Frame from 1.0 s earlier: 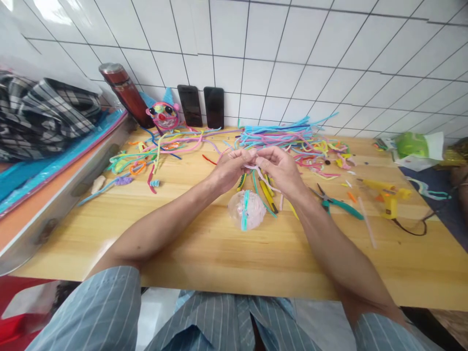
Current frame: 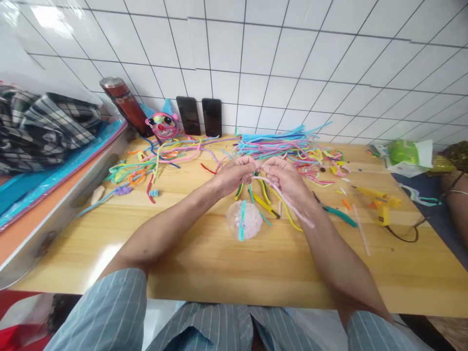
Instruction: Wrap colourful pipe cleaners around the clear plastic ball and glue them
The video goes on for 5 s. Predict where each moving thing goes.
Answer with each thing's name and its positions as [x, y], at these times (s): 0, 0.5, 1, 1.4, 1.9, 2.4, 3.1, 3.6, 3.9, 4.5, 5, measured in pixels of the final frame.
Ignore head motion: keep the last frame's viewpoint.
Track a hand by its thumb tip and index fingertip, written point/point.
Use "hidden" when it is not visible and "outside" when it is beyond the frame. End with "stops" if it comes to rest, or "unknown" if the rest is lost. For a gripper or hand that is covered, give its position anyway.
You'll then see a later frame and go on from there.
pale pink pipe cleaner: [282, 197] [262, 179] [242, 187] [257, 179] [256, 181] [259, 182] [262, 188] [266, 190] [275, 195] [280, 212] [275, 222]
left hand: [267, 164]/[253, 172] [261, 157]/[246, 169] [261, 154]/[245, 167] [264, 168]/[266, 165] [264, 164]/[258, 170] [269, 170]/[260, 174] [270, 172]/[264, 177] [271, 182]/[263, 183] [266, 168]/[257, 171] [255, 172]/[252, 176] [258, 171]/[257, 175]
right hand: [259, 167]/[265, 170] [261, 171]/[265, 172] [260, 167]/[269, 174] [260, 165]/[268, 172] [262, 167]/[269, 169] [270, 161]/[277, 168] [267, 160]/[274, 167] [264, 158]/[270, 167] [259, 167]/[268, 175] [264, 171]/[264, 178] [261, 175]/[265, 179]

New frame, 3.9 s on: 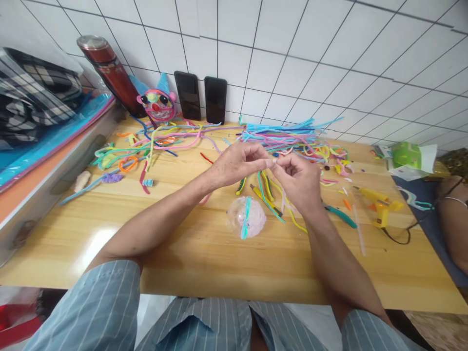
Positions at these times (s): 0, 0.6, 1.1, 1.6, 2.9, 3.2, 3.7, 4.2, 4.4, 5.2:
pale pink pipe cleaner: [283, 195] [286, 213] [280, 222] [327, 226] [345, 229] [338, 221] [328, 172] [252, 168] [253, 171] [263, 165]
left hand: [278, 165]/[266, 167] [262, 167]/[258, 171] [266, 167]/[264, 171] [265, 165]/[262, 170] [276, 150]/[264, 163] [269, 161]/[261, 163] [262, 145]/[252, 150] [235, 118]/[222, 128] [233, 119]/[221, 128] [266, 136]/[246, 152]
right hand: [268, 163]/[276, 172] [271, 167]/[271, 175] [268, 171]/[272, 175] [268, 171]/[273, 175] [268, 164]/[276, 171] [262, 164]/[268, 172] [256, 165]/[254, 173] [252, 179]/[248, 188] [250, 181]/[249, 191] [262, 172]/[260, 185]

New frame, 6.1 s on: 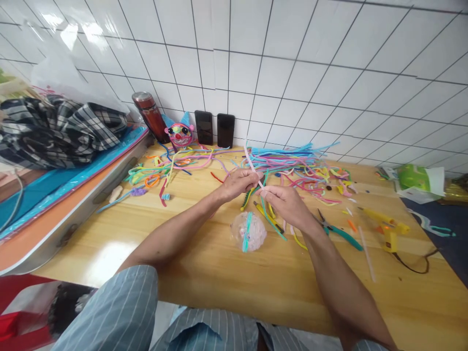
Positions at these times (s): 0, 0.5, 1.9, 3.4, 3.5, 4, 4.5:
left hand: [266, 175]/[250, 188] [256, 160]/[247, 177] [239, 144]/[247, 159] [245, 147]/[249, 162] [249, 151]/[251, 165] [242, 147]/[247, 161] [260, 158]/[257, 175]
right hand: [261, 191]/[259, 202] [260, 195]/[254, 200] [259, 194]/[254, 201] [254, 195]/[250, 201] [255, 195]/[251, 201] [257, 189]/[252, 197] [261, 187]/[255, 195]

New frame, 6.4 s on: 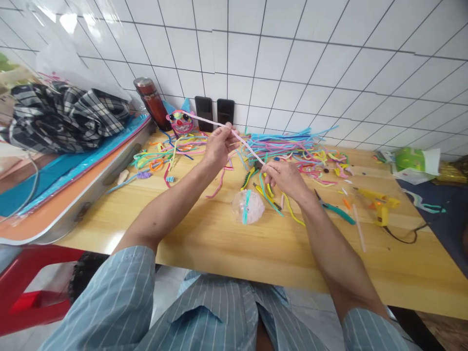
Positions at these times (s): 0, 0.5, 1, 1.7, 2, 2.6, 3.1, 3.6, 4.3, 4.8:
pale pink pipe cleaner: [227, 129] [214, 161] [216, 184] [211, 181] [206, 175] [212, 184] stops
long yellow pipe cleaner: [290, 209] [290, 209] [297, 216] [302, 188] [261, 165] [244, 185] [236, 181] [236, 173] [254, 171] [254, 171]
bright pink pipe cleaner: [221, 181] [221, 181] [221, 181] [221, 181] [221, 181] [221, 181] [219, 153] [210, 159] [237, 134] [284, 157]
left hand: [232, 118]/[231, 130] [220, 159]/[215, 162] [219, 180]/[215, 183] [216, 174]/[213, 177] [209, 166]/[207, 164] [221, 183]/[220, 185] [222, 181]/[223, 182] [231, 174]/[231, 173] [219, 162]/[221, 161] [197, 152]/[197, 148]
right hand: [264, 169]/[265, 179] [291, 186]/[289, 191] [288, 194]/[287, 198] [283, 161]/[294, 166] [246, 145]/[254, 148] [237, 170]/[240, 170] [229, 160]/[235, 164] [219, 141]/[225, 143] [261, 119]/[259, 121] [307, 145]/[308, 144]

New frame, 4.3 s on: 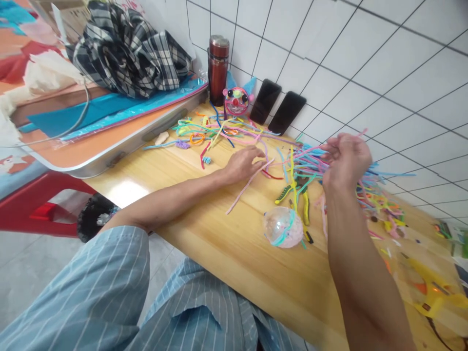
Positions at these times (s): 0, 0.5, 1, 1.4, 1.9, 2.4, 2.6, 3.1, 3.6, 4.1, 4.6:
bright pink pipe cleaner: [322, 147] [387, 204] [369, 204] [357, 203] [346, 203] [358, 207] [363, 209] [384, 212] [402, 223] [378, 204] [341, 191]
tangle of multicoloured pipe cleaners: [203, 131] [203, 131] [210, 136] [208, 136] [205, 133] [205, 137] [204, 134] [210, 142] [208, 135] stops
left hand: [262, 162]/[263, 161] [240, 141]/[240, 136] [221, 108]/[217, 110] [217, 120]/[213, 114] [219, 118]/[216, 110] [213, 131]/[216, 129] [214, 120]/[218, 120] [218, 135]/[223, 120] [318, 177]/[315, 174] [353, 176]/[331, 185] [325, 180]/[303, 177]
right hand: [342, 136]/[339, 137] [398, 193]/[400, 192] unknown

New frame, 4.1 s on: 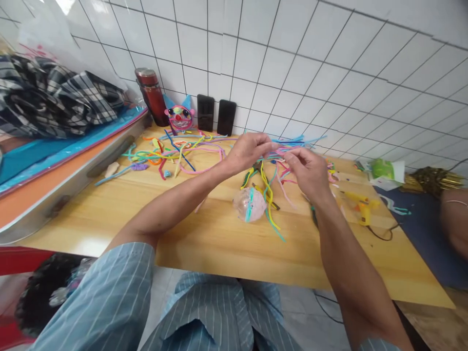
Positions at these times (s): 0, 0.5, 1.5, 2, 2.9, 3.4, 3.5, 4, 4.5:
bright pink pipe cleaner: [282, 153] [269, 156] [270, 159] [267, 155] [291, 180] [292, 223] [286, 222] [318, 158] [292, 151]
left hand: [276, 145]/[266, 156] [262, 155]/[248, 159] [244, 148]/[232, 151] [235, 143]/[226, 147] [289, 174]/[272, 185] [301, 227]/[284, 231] [295, 223]/[277, 227] [247, 164]/[237, 169] [262, 161]/[264, 159]
right hand: [284, 154]/[281, 158] [278, 158]/[279, 164] [298, 174]/[293, 177] [303, 165]/[297, 173] [290, 193]/[295, 169] [298, 224]/[288, 231] [290, 224]/[282, 232] [323, 157]/[319, 163] [316, 154]/[314, 157]

